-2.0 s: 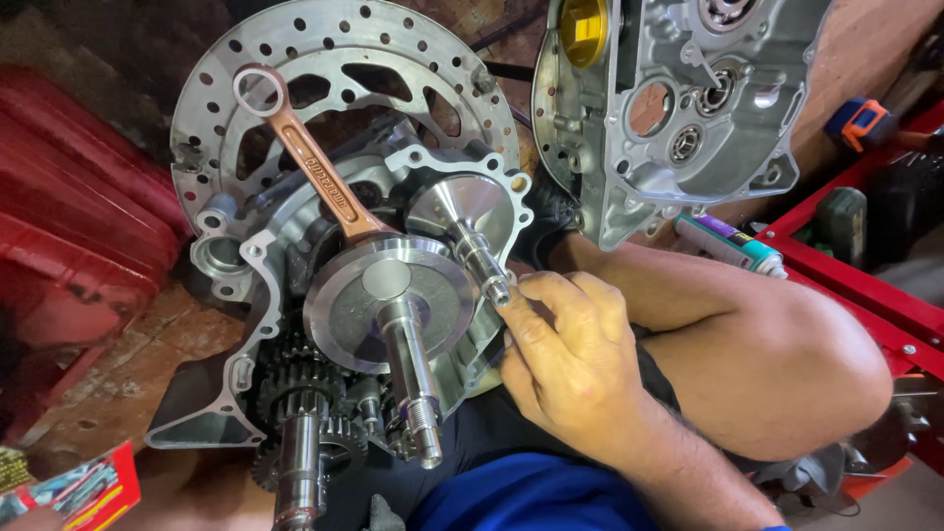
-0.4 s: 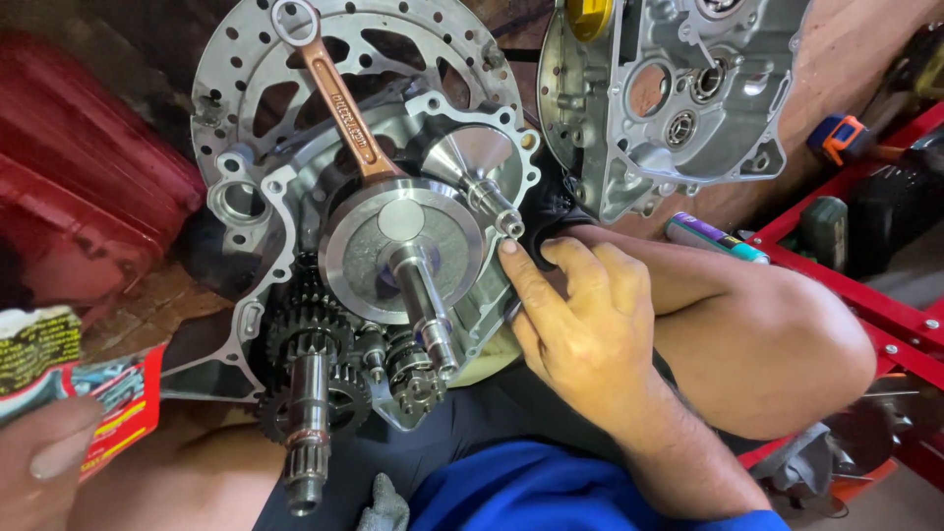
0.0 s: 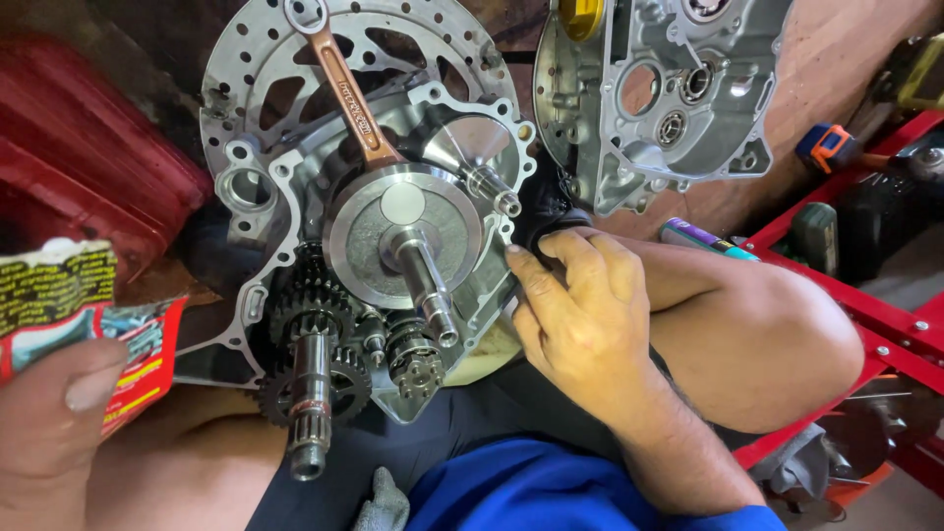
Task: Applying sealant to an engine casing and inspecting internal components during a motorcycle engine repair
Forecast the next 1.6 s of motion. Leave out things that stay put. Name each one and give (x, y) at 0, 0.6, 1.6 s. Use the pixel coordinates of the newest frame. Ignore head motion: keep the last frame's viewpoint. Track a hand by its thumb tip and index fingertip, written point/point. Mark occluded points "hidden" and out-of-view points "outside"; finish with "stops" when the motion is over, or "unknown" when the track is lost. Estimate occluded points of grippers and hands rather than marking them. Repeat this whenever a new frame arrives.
red and yellow sealant packet: (96, 339) (79, 294) (59, 92)
left hand: (115, 383)/(121, 345) (102, 314)/(103, 295) outside
right hand: (533, 276)/(519, 243) (525, 283)/(510, 240) (533, 300)/(531, 261)

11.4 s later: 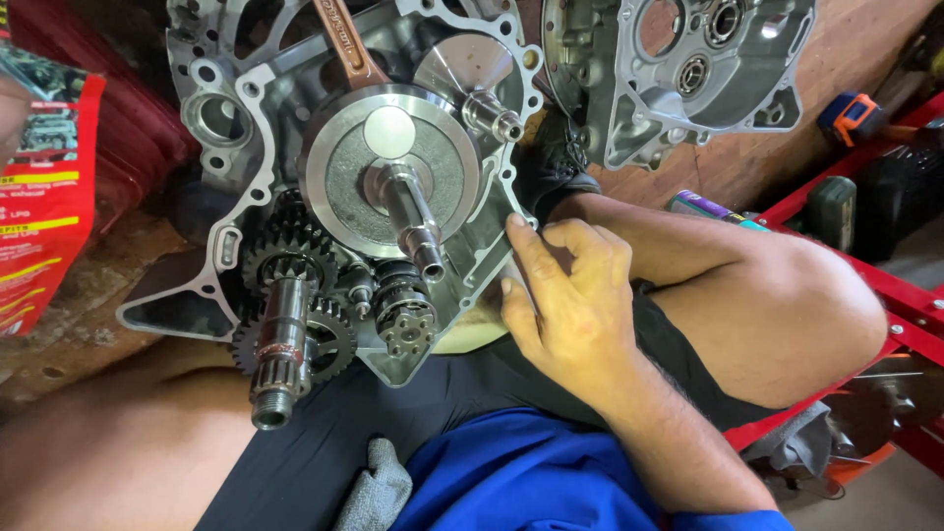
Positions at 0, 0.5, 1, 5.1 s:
right hand: (513, 281)/(516, 228) (534, 269)/(523, 215) (549, 274)/(537, 229) (528, 289)/(510, 244)

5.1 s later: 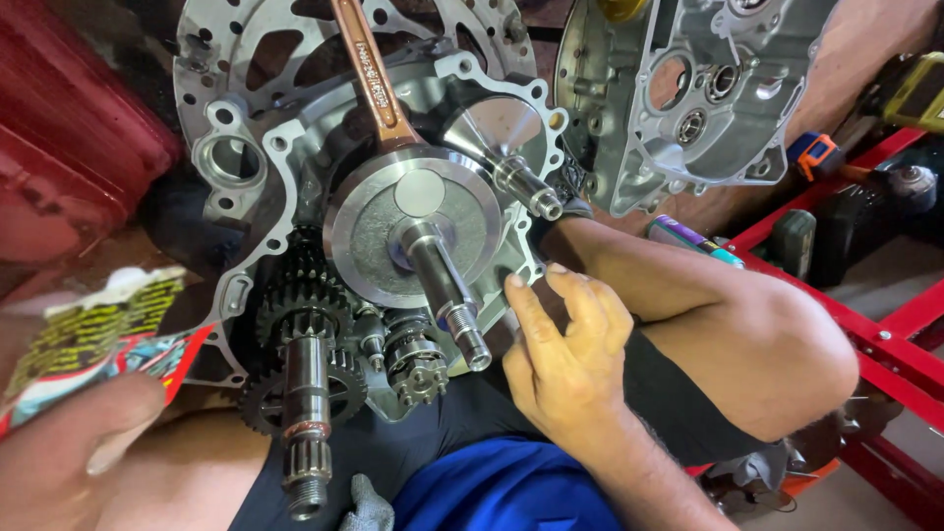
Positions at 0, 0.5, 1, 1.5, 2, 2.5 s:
red and yellow sealant packet: hidden hidden (68, 353) (319, 525) outside outside
right hand: (531, 326)/(517, 284) (510, 333)/(514, 286) (507, 337)/(513, 290) (555, 428)/(572, 376) outside outside

